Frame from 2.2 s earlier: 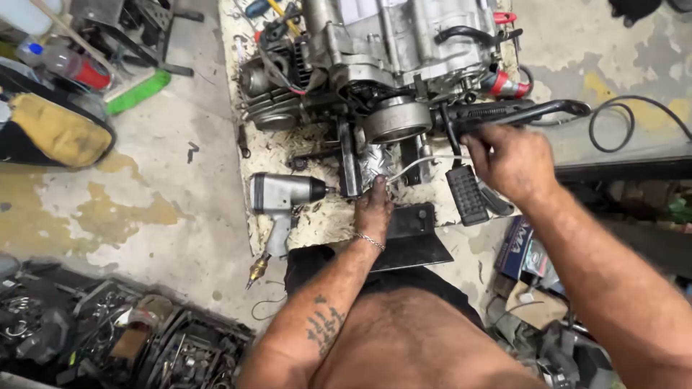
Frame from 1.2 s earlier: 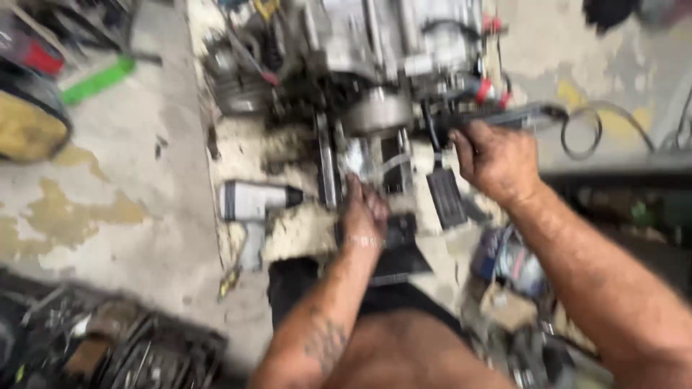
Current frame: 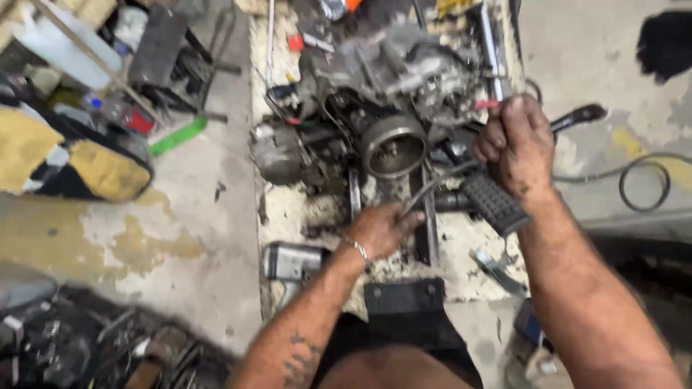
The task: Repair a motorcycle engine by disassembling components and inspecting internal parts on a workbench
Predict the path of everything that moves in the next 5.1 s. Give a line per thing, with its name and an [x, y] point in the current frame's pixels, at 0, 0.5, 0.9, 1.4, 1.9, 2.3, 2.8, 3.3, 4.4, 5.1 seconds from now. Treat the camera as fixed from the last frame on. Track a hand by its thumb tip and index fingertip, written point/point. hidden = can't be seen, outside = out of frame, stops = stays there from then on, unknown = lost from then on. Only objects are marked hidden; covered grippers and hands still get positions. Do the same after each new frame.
motorcycle engine: [373, 97] [378, 93] [377, 98] [369, 116] stops
chrome gear shift lever: [449, 173] [449, 167] [450, 166] [451, 172] [446, 174] [441, 190] [440, 191] [443, 191] [448, 188] [448, 188]
left hand: [423, 216]/[403, 230] [414, 215]/[410, 215] [426, 202]/[403, 219] [398, 274]/[402, 259] [413, 241]/[420, 243] [401, 243]/[408, 249] [396, 250]/[402, 251] [393, 246]/[401, 246] [420, 248]/[419, 239] [425, 193]/[419, 181]
right hand: [519, 99]/[498, 110] [525, 96]/[504, 108] [518, 99]/[500, 114] [560, 164]/[548, 164] [473, 229]/[474, 145] [484, 197]/[473, 175] [455, 224]/[475, 177] [462, 227]/[482, 179] [538, 217]/[532, 201] [519, 233]/[505, 216]

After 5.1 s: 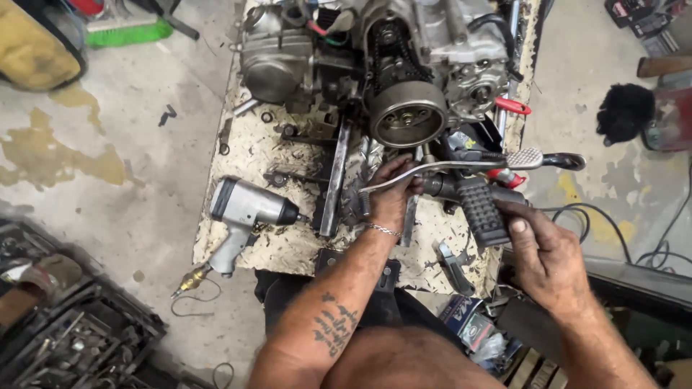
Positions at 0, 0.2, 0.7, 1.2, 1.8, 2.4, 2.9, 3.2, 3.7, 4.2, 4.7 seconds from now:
left hand: [415, 168]/[410, 155] [414, 163]/[413, 155] [415, 167]/[414, 162] [409, 178]/[413, 155] [423, 173]/[419, 156] [418, 175]/[415, 167] [420, 170]/[415, 169] [418, 173]/[419, 167] [390, 191]/[398, 178] [379, 175]/[378, 184] [386, 171]/[386, 174]
right hand: [516, 225]/[503, 205] [513, 224]/[500, 207] [515, 225]/[501, 206] [517, 224]/[502, 206] [543, 155]/[511, 146] [536, 163]/[510, 155] [534, 166]/[508, 160] [532, 161]/[501, 155] [475, 204]/[478, 184] [478, 214]/[502, 172] [482, 214]/[498, 175]

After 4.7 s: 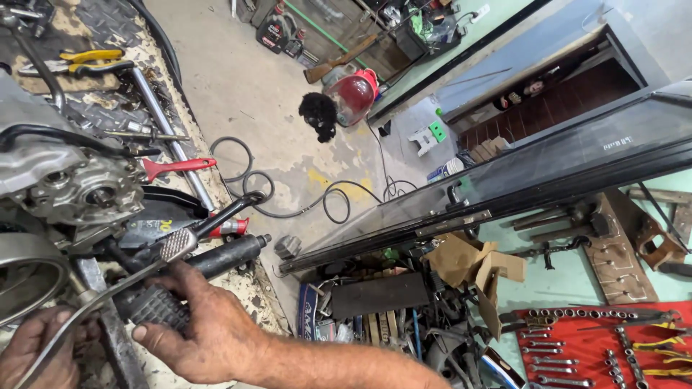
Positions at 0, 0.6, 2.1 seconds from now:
left hand: [69, 312]/[74, 313] [85, 312]/[76, 306] [99, 307]/[82, 299]
right hand: [143, 334]/[160, 264] [146, 324]/[158, 260] [149, 315]/[156, 266]

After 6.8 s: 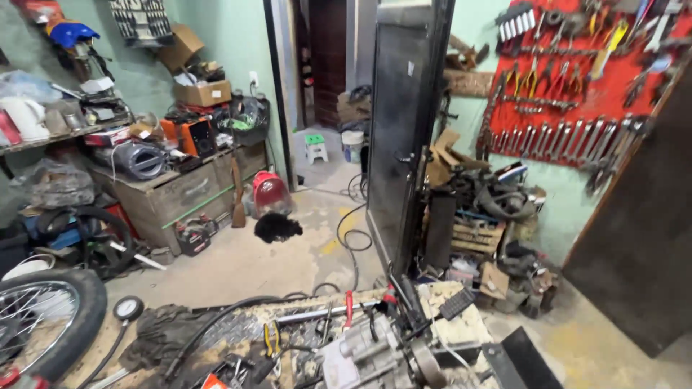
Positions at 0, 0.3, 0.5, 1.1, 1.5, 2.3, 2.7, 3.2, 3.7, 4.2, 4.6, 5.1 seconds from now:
right hand: [527, 386]/[536, 388] outside outside outside outside outside outside [482, 365]/[478, 383] outside outside outside outside

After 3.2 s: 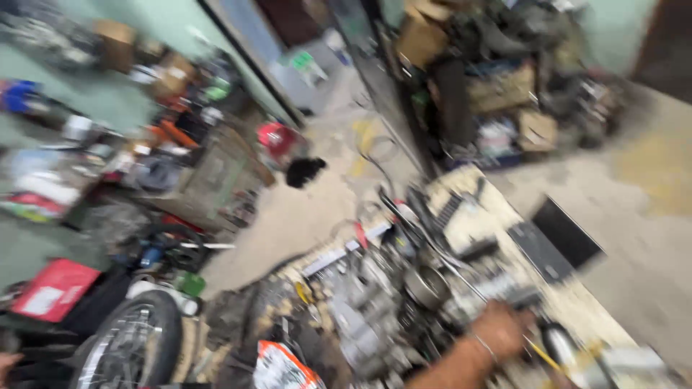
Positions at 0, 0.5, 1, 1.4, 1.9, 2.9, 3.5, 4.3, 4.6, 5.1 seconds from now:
silver pneumatic impact wrench: [578, 357] [578, 357] [578, 357] [578, 357] [592, 368] [569, 275] [548, 255] stops
yellow T-handle socket wrench: [530, 344] [534, 346] [528, 342] [535, 342] [535, 340] [469, 306] [554, 347] [540, 346] [536, 342] [539, 340]
left hand: [523, 341]/[523, 330] [512, 331]/[528, 328] [513, 325]/[522, 324] [525, 320]/[528, 322] [521, 339]/[524, 331] [487, 306]/[474, 329] [534, 349]/[526, 343] [528, 338]/[532, 337] [524, 328]/[531, 327] [522, 321]/[526, 326]
right hand: [495, 265]/[494, 285] [569, 366]/outside [566, 368]/[562, 378] [582, 365]/outside [629, 371]/[614, 338] [620, 284]/[607, 264] [571, 271]/[575, 263] [547, 361]/[544, 354] [545, 359]/[546, 345] [557, 329]/[538, 349]

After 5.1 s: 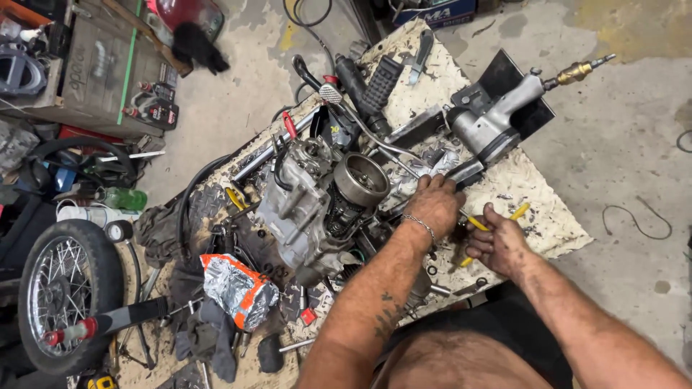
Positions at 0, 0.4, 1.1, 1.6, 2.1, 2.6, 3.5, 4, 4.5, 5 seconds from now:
chrome gear shift lever: [368, 132] [368, 132] [368, 132] [368, 132] [368, 132] [368, 132] [374, 142] [378, 140] [371, 147] [371, 147]
yellow T-handle socket wrench: [468, 218] [470, 221] [477, 217] [465, 226] [469, 218] [466, 220] [455, 217] [477, 224] [532, 209] outside
left hand: [453, 204]/[457, 207] [454, 216]/[452, 210] [462, 212]/[457, 206] [453, 208]/[458, 202] [455, 209]/[454, 200] [379, 115]/[377, 125] [367, 127]/[371, 132] [376, 127]/[373, 129] [419, 302]/[395, 259] outside
right hand: [487, 205]/[467, 226] [503, 256]/[488, 220] [482, 216]/[476, 218] [469, 232]/[467, 221] [468, 230]/[468, 219] [467, 226]/[464, 222] [467, 214]/[471, 226] [491, 218]/[492, 235] [556, 224]/[545, 212] [496, 296]/[467, 271]

